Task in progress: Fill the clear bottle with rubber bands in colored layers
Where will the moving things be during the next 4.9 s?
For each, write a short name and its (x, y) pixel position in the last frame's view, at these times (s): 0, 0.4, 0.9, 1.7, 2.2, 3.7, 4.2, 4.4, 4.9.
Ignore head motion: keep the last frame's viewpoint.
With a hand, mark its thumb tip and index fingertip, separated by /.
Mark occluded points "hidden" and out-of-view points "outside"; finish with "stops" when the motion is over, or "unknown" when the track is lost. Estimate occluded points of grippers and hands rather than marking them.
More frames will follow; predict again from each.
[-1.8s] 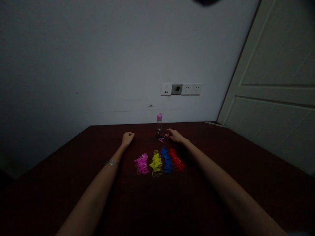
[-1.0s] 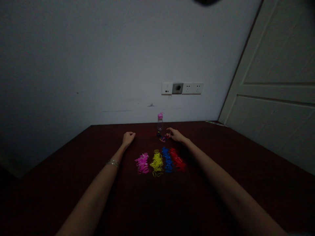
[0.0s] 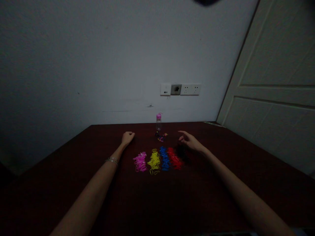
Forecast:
left hand: (134, 134)/(134, 137) (133, 133)/(135, 136) (145, 134)/(146, 133) (158, 138)/(158, 139) (157, 137)/(156, 138) (144, 132)/(142, 136) (124, 130)/(128, 133) (126, 131)/(130, 134) (127, 132)/(130, 134)
right hand: (183, 142)/(178, 133) (188, 142)/(184, 136) (186, 141)/(183, 138) (186, 142)/(182, 139) (186, 142)/(182, 139) (187, 142)/(183, 139) (186, 139)/(183, 137) (179, 136)/(175, 134) (162, 142)/(157, 139)

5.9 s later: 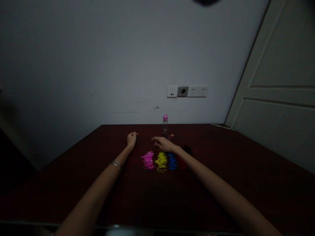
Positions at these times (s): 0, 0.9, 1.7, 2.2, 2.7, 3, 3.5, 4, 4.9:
pink rubber band: hidden hidden hidden (164, 139) (163, 138) (155, 143) (149, 150) stops
left hand: (135, 133)/(138, 135) (139, 134)/(140, 136) (164, 139)/(164, 139) (164, 139)/(164, 140) (163, 138)/(162, 140) (153, 143)/(154, 144) (148, 150)/(148, 150) (147, 131)/(146, 135) (145, 133)/(145, 136)
right hand: (156, 144)/(151, 141) (195, 142)/(191, 139) (197, 145)/(194, 142) (197, 145)/(194, 142) (197, 145)/(194, 142) (197, 145)/(194, 142) (197, 145)/(194, 143) (197, 145)/(194, 143) (187, 140)/(184, 138)

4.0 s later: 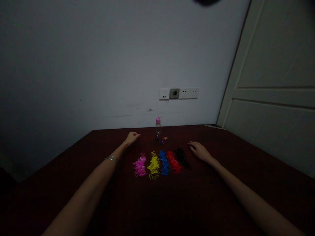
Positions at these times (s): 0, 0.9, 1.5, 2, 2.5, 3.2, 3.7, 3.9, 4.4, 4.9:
yellow rubber band: (166, 138) (166, 138) (166, 138) (166, 138) (168, 139) (169, 139) (170, 139) (170, 139) (170, 137) (154, 153)
right hand: (191, 147)/(188, 144) (181, 142)/(177, 140) (168, 139)/(166, 135) (168, 138)/(165, 135) unknown

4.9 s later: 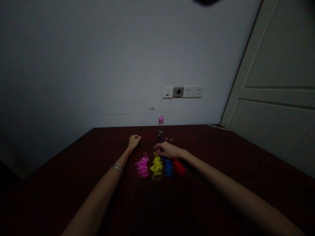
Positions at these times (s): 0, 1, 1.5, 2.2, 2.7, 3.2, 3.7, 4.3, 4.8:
blue rubber band: hidden hidden hidden (162, 142) (165, 146) (163, 150) hidden hidden hidden
left hand: (140, 137)/(141, 140) (143, 139)/(143, 141) (158, 141)/(158, 142) (161, 142)/(161, 142) (162, 146)/(163, 147) (161, 149)/(162, 149) (140, 135)/(141, 137) (141, 137)/(143, 139) (141, 137)/(143, 139)
right hand: (161, 153)/(154, 151) (187, 144)/(185, 141) (187, 144)/(186, 141) (187, 144)/(186, 141) (187, 144)/(186, 141) (187, 144)/(185, 141) (188, 144)/(185, 142) (169, 146)/(164, 144) (166, 145)/(162, 141)

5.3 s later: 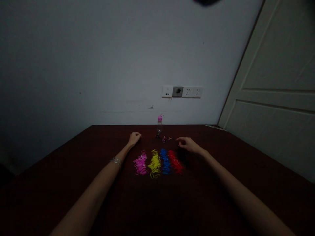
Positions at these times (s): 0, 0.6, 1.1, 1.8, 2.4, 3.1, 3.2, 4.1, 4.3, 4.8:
pink rubber band: hidden hidden hidden (161, 140) (160, 136) (143, 151) (143, 150) (143, 150) hidden hidden
left hand: (140, 136)/(142, 138) (142, 137)/(143, 139) (156, 137)/(156, 137) (161, 140)/(161, 140) (158, 134)/(157, 134) (140, 150)/(141, 151) (140, 148)/(141, 149) (129, 129)/(131, 133) stops
right hand: (180, 145)/(175, 141) (188, 146)/(187, 142) stops

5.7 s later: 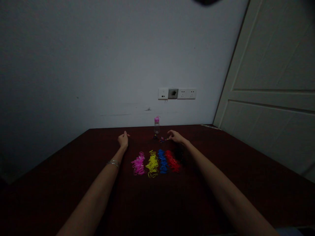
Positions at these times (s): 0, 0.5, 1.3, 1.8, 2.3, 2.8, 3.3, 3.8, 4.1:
yellow rubber band: (167, 139) (168, 139) (156, 149) hidden hidden hidden hidden hidden hidden
pink rubber band: hidden hidden hidden hidden (161, 142) (161, 143) (161, 143) (157, 143) (145, 152)
left hand: (126, 131)/(129, 136) (126, 131)/(129, 136) (127, 132)/(130, 137) (128, 133)/(131, 137) (136, 135)/(136, 137) (162, 143)/(161, 143) (160, 143)/(161, 144) (155, 144)/(156, 144) (145, 151)/(147, 151)
right hand: (171, 139)/(167, 134) (170, 140)/(169, 135) (159, 149)/(155, 144) (158, 151)/(152, 143) (180, 136)/(180, 131) (182, 138)/(182, 133) stops

